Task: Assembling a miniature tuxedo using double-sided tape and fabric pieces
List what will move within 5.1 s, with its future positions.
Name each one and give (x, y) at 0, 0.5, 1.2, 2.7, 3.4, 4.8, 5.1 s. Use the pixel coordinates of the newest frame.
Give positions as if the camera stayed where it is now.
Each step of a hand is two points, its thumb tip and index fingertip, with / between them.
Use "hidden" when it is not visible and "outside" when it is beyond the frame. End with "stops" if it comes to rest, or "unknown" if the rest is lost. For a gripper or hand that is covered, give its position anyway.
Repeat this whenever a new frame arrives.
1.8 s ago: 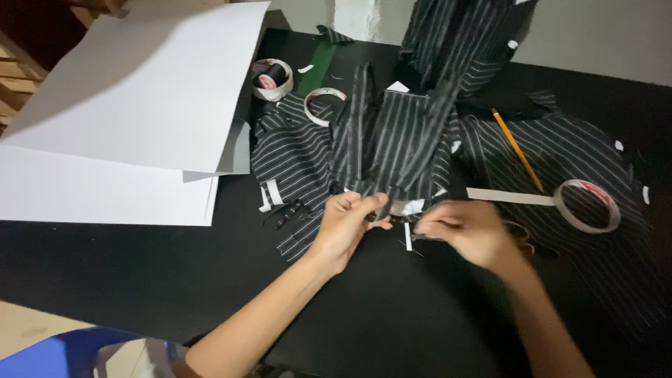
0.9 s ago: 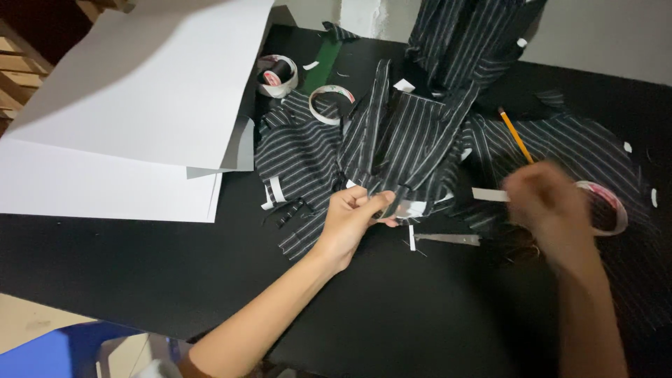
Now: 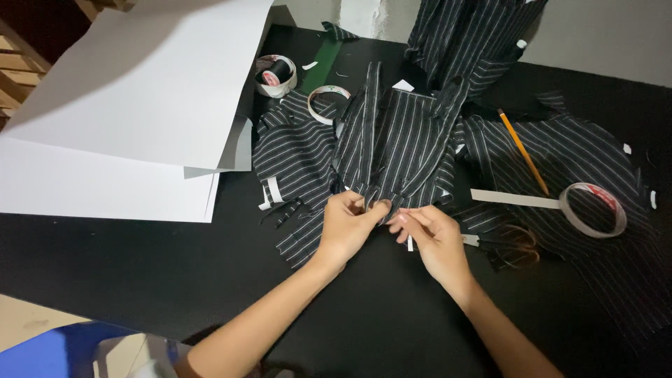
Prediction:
left hand: (378, 206)/(376, 211) (395, 211)/(389, 225) (395, 206)/(386, 220) (395, 204)/(386, 223) (402, 213)/(389, 226) (393, 213)/(374, 231) (400, 217)/(387, 238)
right hand: (402, 216)/(396, 210) (419, 215)/(416, 209) (416, 210)/(415, 216) (413, 212)/(411, 218) (418, 212)/(412, 213) (404, 215)/(405, 205) (411, 213)/(408, 208)

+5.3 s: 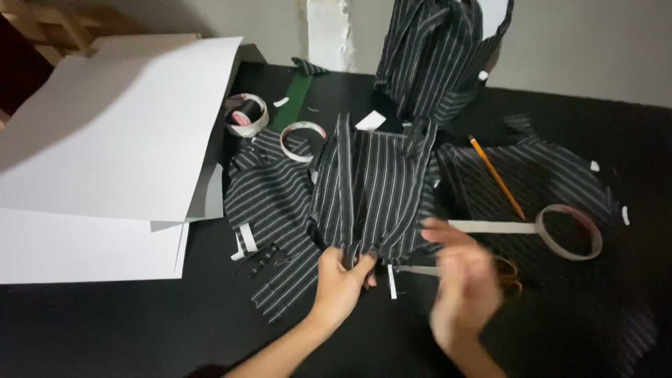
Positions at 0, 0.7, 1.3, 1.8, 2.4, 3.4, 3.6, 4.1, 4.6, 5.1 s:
sewing needle with black thread: (382, 252) (392, 248) (400, 245) (400, 243) (391, 242) (377, 241) (376, 243) (394, 249) (388, 254) (417, 246)
left hand: (374, 252)/(370, 283) (374, 250)/(373, 275) (382, 251)/(374, 273) (383, 251)/(358, 275) (382, 250)/(357, 272) (373, 251)/(372, 258) (372, 250)/(374, 255) (375, 241)/(335, 262) (381, 249)/(379, 253) (371, 239)/(370, 244)
right hand: (452, 256)/(440, 258) (471, 227)/(467, 206) (418, 246)/(410, 244) (423, 240)/(409, 242) (411, 242)/(400, 244) (382, 237)/(381, 239) (380, 235)/(382, 240) (399, 256)/(402, 260) (390, 253)/(387, 249) (429, 250)/(429, 246)

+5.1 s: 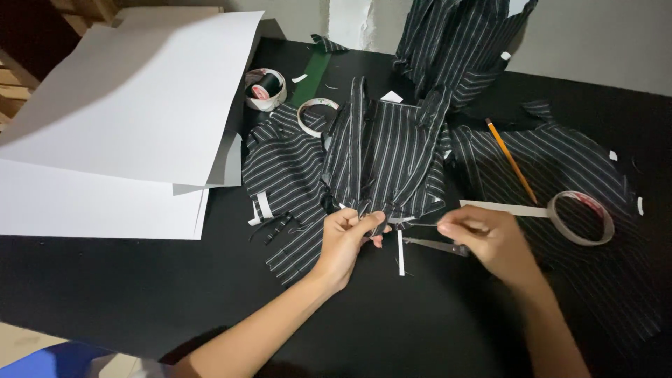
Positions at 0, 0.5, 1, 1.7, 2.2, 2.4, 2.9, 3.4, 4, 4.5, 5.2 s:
sewing needle with black thread: (426, 225) (422, 219) hidden hidden (399, 230) stops
left hand: (382, 217)/(381, 221) (380, 217)/(379, 220) (378, 218)/(378, 220) (387, 220)/(353, 236) (391, 221)/(387, 227) (391, 225)/(386, 227) (383, 227)/(380, 234) stops
right hand: (438, 229)/(438, 226) (462, 202)/(456, 203) (479, 197)/(468, 192) (518, 187)/(503, 187) (422, 240)/(402, 233) (412, 232)/(405, 225) (401, 236)/(399, 228) (411, 233)/(405, 222) (412, 232)/(408, 219) (406, 228)/(404, 217) (409, 227)/(402, 237)

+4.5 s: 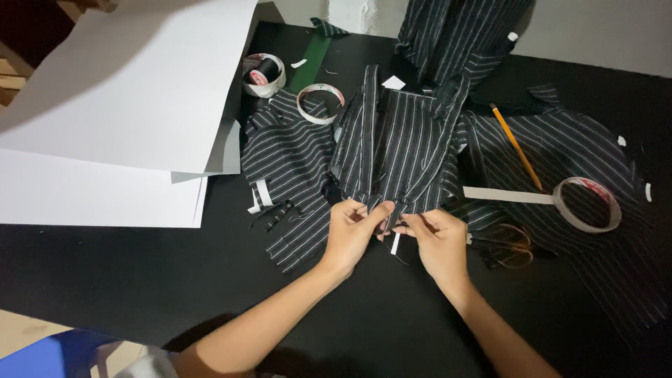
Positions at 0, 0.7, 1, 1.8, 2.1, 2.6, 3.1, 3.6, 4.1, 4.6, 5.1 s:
left hand: (390, 206)/(387, 219) (392, 208)/(386, 225) (393, 206)/(383, 228) (392, 208)/(379, 231) (390, 216)/(387, 222) (389, 217)/(388, 219) (392, 217)/(387, 229) (388, 218)/(385, 228) (391, 225)/(378, 242) (395, 215)/(365, 236) (387, 219)/(386, 226)
right hand: (409, 216)/(407, 205) (411, 214)/(404, 224) (428, 215)/(417, 226) (409, 219)/(406, 216) (412, 219)/(408, 214) (411, 223)/(409, 220) (413, 224)/(407, 223) (411, 212)/(419, 204) (429, 215)/(426, 221) (591, 188)/(587, 194) (417, 211)/(414, 206)

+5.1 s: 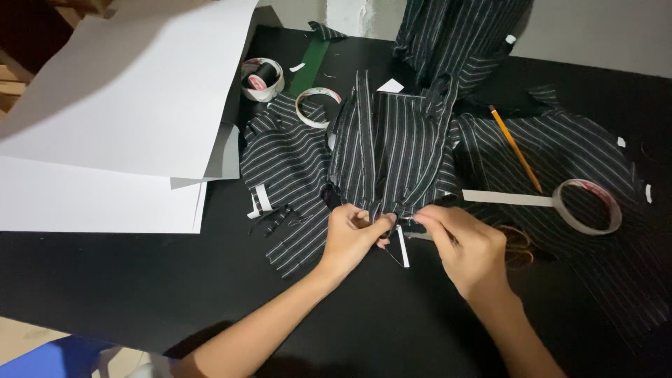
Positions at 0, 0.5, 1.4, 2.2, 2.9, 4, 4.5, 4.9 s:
miniature pinstriped fabric bag with straps: (391, 153) (391, 155) (389, 157) (389, 158) (390, 158) (401, 143) stops
scissors with orange handles: (512, 247) (512, 247) (512, 247) (512, 247) (512, 247) (512, 247) (512, 247) (486, 245)
sewing needle with black thread: (407, 218) (412, 212) (396, 209) hidden hidden hidden (348, 277) (348, 277)
left hand: (387, 222)/(386, 229) (386, 223)/(387, 229) (383, 222)/(384, 229) (385, 218)/(379, 228) (369, 233)/(362, 243) (339, 292)/(331, 300) (370, 247)/(372, 235) (417, 215)/(400, 232)
right hand: (416, 215)/(413, 210) (423, 212)/(416, 209) (410, 207)/(403, 204) (411, 220)/(417, 195) (404, 222)/(392, 220) (418, 202)/(418, 181) (516, 242)/(512, 205) (510, 272)/(500, 236)

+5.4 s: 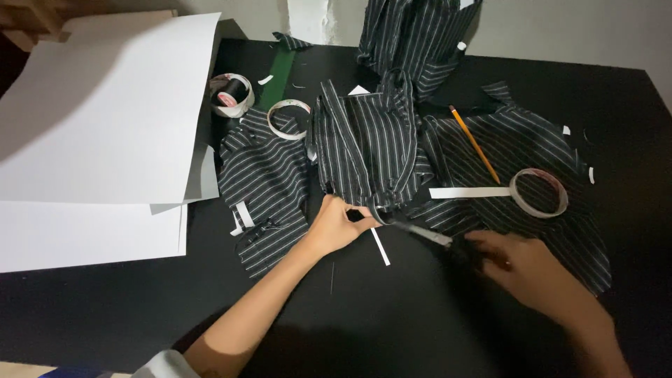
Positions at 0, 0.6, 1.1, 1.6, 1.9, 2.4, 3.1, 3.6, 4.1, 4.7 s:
miniature pinstriped fabric bag with straps: (368, 149) (366, 150) (365, 150) (367, 151) (367, 151) (367, 151) (367, 151) (367, 151) (373, 155) (393, 151)
scissors with orange handles: (455, 244) (450, 252) (437, 240) (469, 229) (463, 220) (478, 224) stops
sewing needle with black thread: (333, 277) (333, 277) (333, 277) (333, 277) (361, 279) (411, 283) (454, 201) hidden hidden hidden
left hand: (379, 219)/(377, 228) (380, 227)/(377, 225) (378, 229)/(373, 230) (380, 242)/(377, 241) (414, 273)/(416, 272) (414, 267)/(425, 267) (404, 246)/(403, 247) (336, 190)/(339, 160) (326, 171)/(340, 151) (370, 120)/(364, 96)
right hand: (484, 271)/(465, 235) (458, 286)/(447, 242) (443, 269)/(435, 234) (481, 253)/(475, 220) (437, 269)/(444, 226) (393, 276)/(411, 276) (467, 211)/(458, 202) (526, 178)/(517, 170) (447, 209)/(416, 196) (404, 201)/(453, 141)

